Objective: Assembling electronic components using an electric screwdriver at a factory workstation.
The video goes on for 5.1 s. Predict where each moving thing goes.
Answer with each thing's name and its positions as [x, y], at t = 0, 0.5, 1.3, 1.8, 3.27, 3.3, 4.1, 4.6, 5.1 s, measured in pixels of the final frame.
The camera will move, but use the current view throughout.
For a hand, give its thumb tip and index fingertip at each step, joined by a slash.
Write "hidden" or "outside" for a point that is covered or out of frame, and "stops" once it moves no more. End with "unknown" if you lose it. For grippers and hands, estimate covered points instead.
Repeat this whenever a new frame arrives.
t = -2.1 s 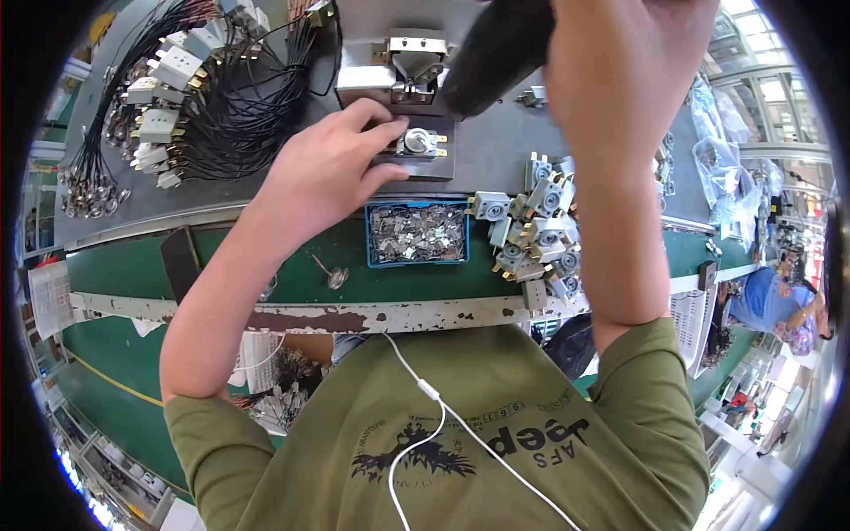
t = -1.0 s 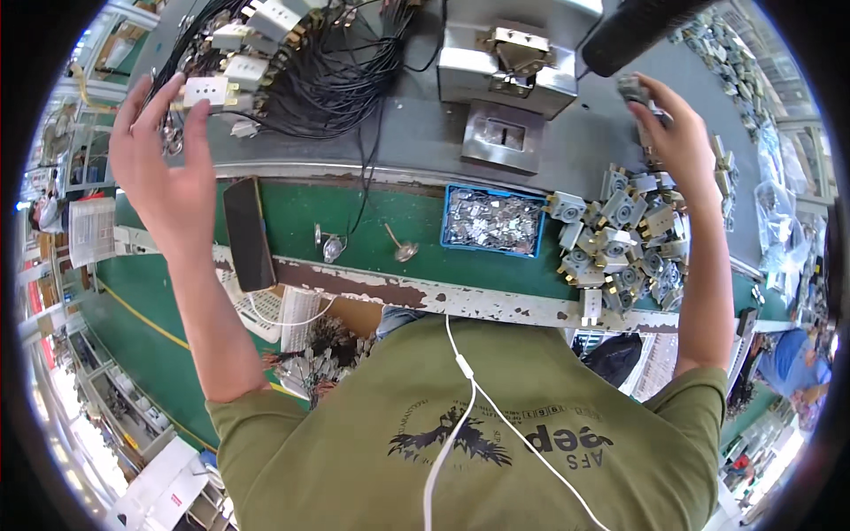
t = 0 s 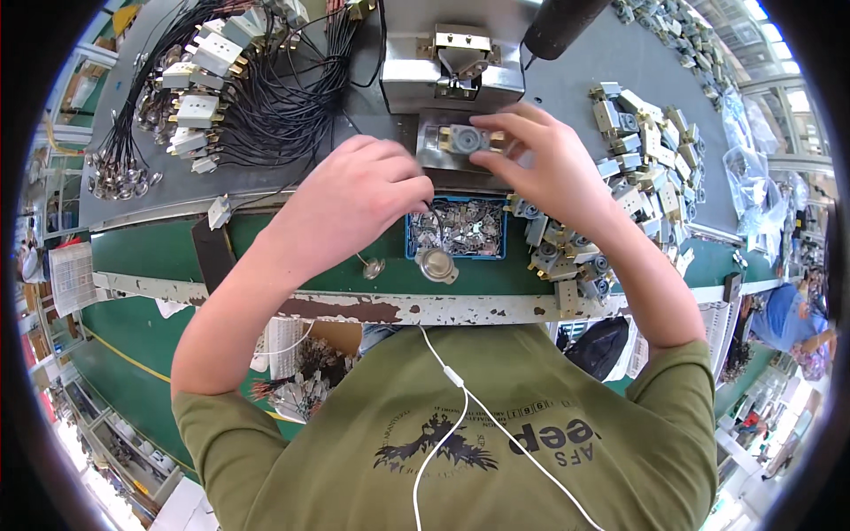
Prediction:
black electric screwdriver: [563, 24] [563, 24] [563, 24] [563, 24] [563, 24] [563, 24] [563, 24] [547, 37] [604, 24]
round metal disc with black capillary wire: [436, 264] [466, 232] [522, 173] [493, 166] [478, 172] [475, 173] [461, 171] [458, 132] [456, 133]
left hand: [413, 208]/[414, 198] [410, 212]/[426, 199] [434, 188]/[442, 174] [414, 176]/[417, 163] [437, 186]/[427, 171] [440, 186]/[426, 171] [438, 194]/[458, 161] [442, 150]/[452, 120] [443, 151]/[455, 119]
right hand: [486, 160]/[477, 125] [453, 271]/[424, 228] [502, 194]/[490, 143] [488, 175]/[465, 145] [481, 193]/[469, 148] [480, 193]/[467, 151] [504, 164]/[495, 122] outside unknown

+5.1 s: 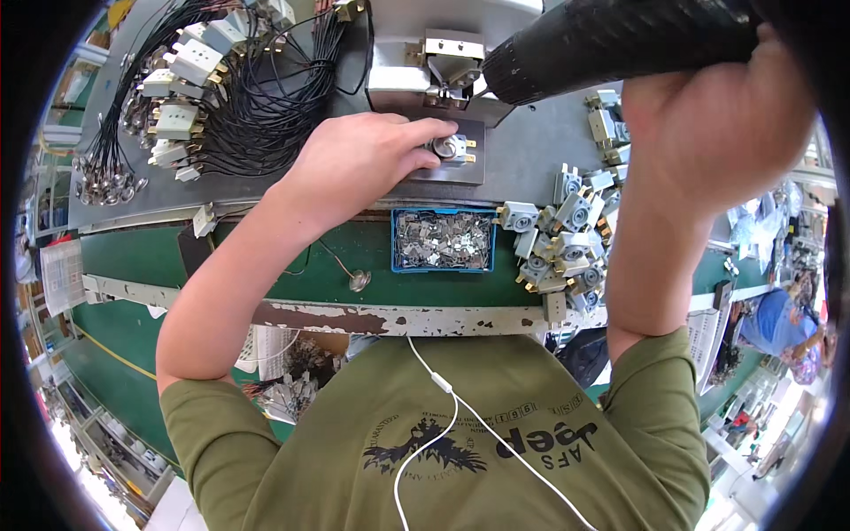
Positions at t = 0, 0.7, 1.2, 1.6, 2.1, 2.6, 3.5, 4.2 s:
black electric screwdriver: [611, 42] outside outside [481, 6] [484, 19] [480, 21] [593, 65] [525, 95]

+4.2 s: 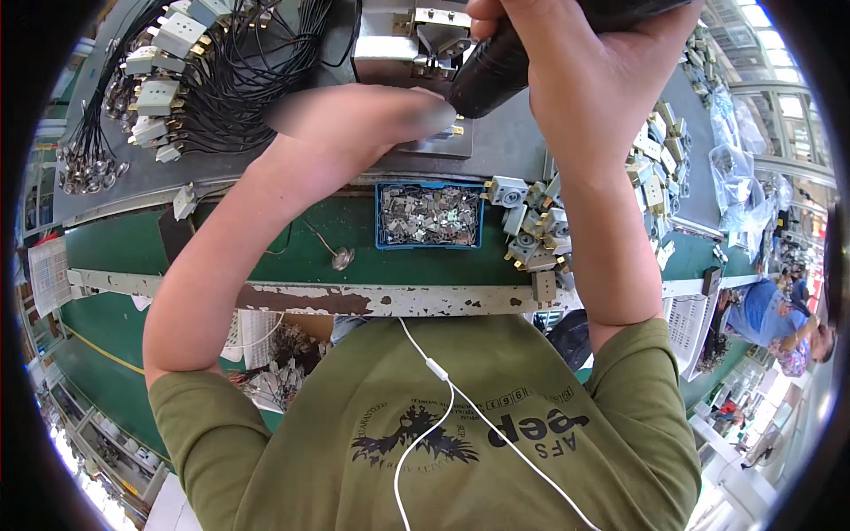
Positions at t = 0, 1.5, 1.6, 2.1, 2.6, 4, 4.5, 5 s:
black electric screwdriver: [518, 53] [587, 61] [599, 31] outside outside [430, 62] [441, 60] [514, 49]
left hand: [417, 132]/[426, 101] [416, 234]/[418, 228] [420, 233]/[424, 226] [437, 238]/[452, 228] [436, 233]/[453, 224] [396, 136]/[399, 127] [398, 136]/[402, 127] [420, 141]/[400, 125]
right hand: outside [660, 13]/[691, 21] outside unknown

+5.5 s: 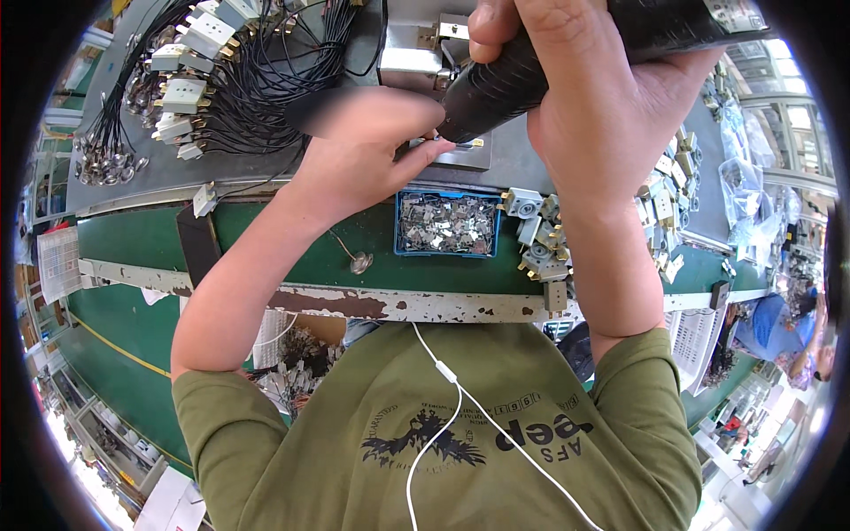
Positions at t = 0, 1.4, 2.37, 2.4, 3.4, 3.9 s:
black electric screwdriver: [538, 64] [448, 77] [448, 12] [478, 11] [553, 45] [553, 45]
gray thermostat body with brass terminals: [456, 132] [456, 132] [456, 132] [460, 131] outside hidden
gray thermostat body with brass terminals: hidden hidden hidden hidden [626, 109] [597, 129]
left hand: [442, 148]/[428, 135] [421, 145]/[418, 136] [429, 141]/[412, 124] [427, 147]/[413, 126] outside [302, 252]/[279, 243]

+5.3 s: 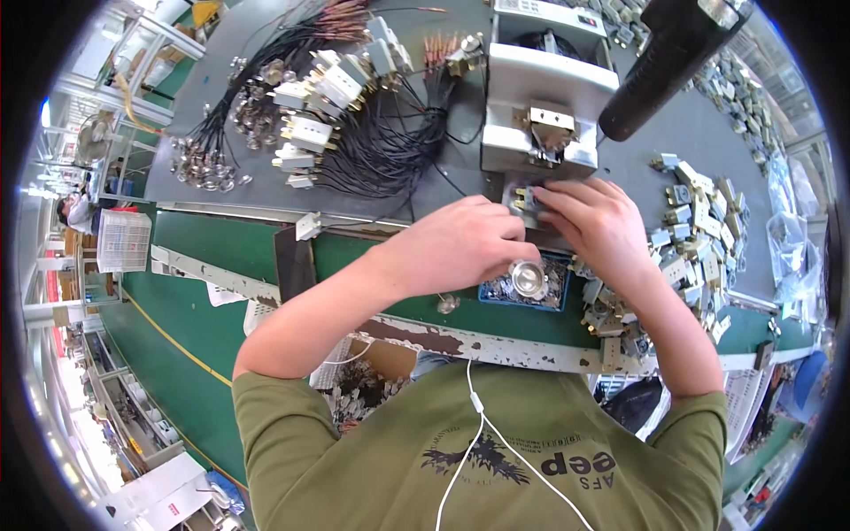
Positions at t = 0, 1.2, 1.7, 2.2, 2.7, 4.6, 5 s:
black electric screwdriver: [664, 66] [664, 66] [664, 66] [664, 66] hidden [667, 126] [631, 89]
round metal disc with black capillary wire: [527, 279] [587, 226] [581, 208] [556, 228] [539, 244] [532, 194] [534, 199]
left hand: [499, 270]/[526, 266] [507, 224]/[516, 212] [513, 226]/[518, 213] [485, 219]/[519, 209] [514, 252]/[500, 233] [515, 199]/[542, 180] [517, 207]/[539, 188]
right hand: [541, 230]/[539, 199] [582, 232]/[564, 205] [588, 213]/[578, 186] [559, 224]/[541, 206] [543, 255]/[528, 225] [674, 52]/[680, 43] [601, 7]/[623, 8]

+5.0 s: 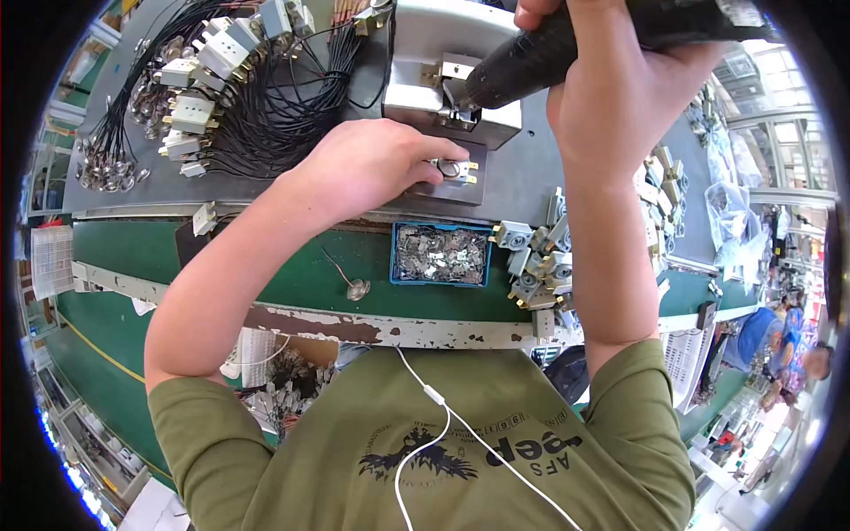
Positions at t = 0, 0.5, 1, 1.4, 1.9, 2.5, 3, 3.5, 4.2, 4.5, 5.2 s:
black electric screwdriver: [571, 46] [573, 30] [528, 51] [588, 83] [560, 106] [516, 126] [555, 147] [592, 83] [497, 41] [480, 86] [489, 85]
left hand: [431, 178]/[456, 157] [425, 169]/[454, 157] [425, 171]/[457, 156] [430, 176]/[455, 155] [434, 176]/[453, 154] [433, 175]/[450, 152] [435, 185]/[445, 169] [435, 265]/[438, 261] [436, 247]/[453, 239] [424, 171]/[418, 162] [413, 182]/[417, 171]
right hand: outside outside outside outside [507, 32]/[545, 19] [491, 54]/[574, 16] [571, 91]/[631, 67] outside/[676, 5] outside outside [459, 17]/outside

